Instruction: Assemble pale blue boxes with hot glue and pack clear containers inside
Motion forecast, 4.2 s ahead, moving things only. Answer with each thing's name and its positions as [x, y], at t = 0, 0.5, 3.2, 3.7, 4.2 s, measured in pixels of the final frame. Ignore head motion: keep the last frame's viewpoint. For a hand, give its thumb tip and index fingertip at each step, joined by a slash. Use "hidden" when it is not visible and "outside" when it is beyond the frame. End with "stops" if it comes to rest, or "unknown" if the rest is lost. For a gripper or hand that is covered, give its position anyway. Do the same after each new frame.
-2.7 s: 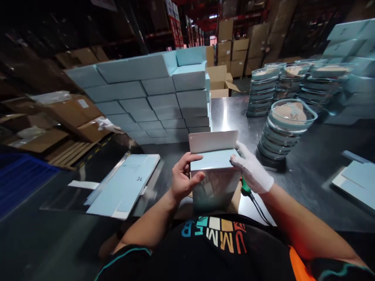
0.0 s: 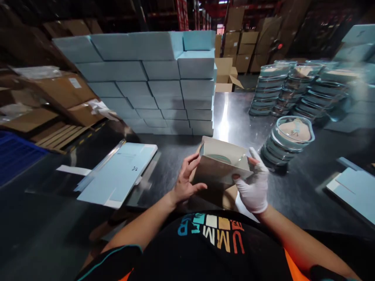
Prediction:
pale blue box: [221, 170] [208, 171] [209, 171] [209, 173] [213, 174]
green hot glue gun: [249, 185] [249, 185] [256, 162] [246, 158] [245, 189]
clear container with paper insert: [220, 159] [210, 160] hidden hidden hidden
left hand: [204, 190]/[195, 160] [197, 172]/[195, 167] [204, 169]/[196, 159] [199, 165]/[192, 156] [203, 174]/[198, 162]
right hand: [232, 175]/[245, 159] [223, 171]/[227, 156] [244, 171]/[245, 165] [240, 161]/[235, 166] [231, 156]/[225, 150]

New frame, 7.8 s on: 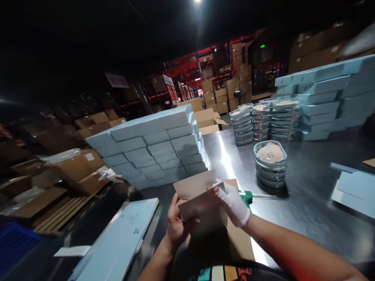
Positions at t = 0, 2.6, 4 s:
pale blue box: [202, 206] [177, 118] [177, 118]
pale blue box: hidden [205, 215] [198, 185]
clear container with paper insert: [270, 154] [270, 154] [268, 140]
left hand: [197, 219]/[190, 201] [194, 212]/[186, 195] [189, 205]/[177, 188]
right hand: [211, 187]/[206, 187] [215, 213]/[213, 184] [279, 140]/[278, 143]

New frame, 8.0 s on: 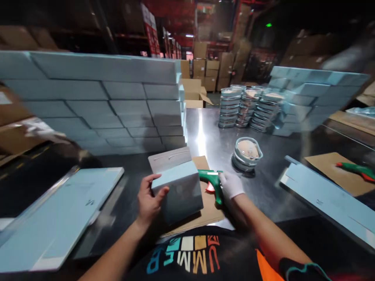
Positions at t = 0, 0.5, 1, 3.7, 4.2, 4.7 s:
pale blue box: [177, 190] [190, 190] [185, 190] [196, 124] stops
left hand: [169, 185]/[160, 177] [174, 195]/[167, 184] [173, 198]/[178, 185] [155, 218]/[157, 198] unknown

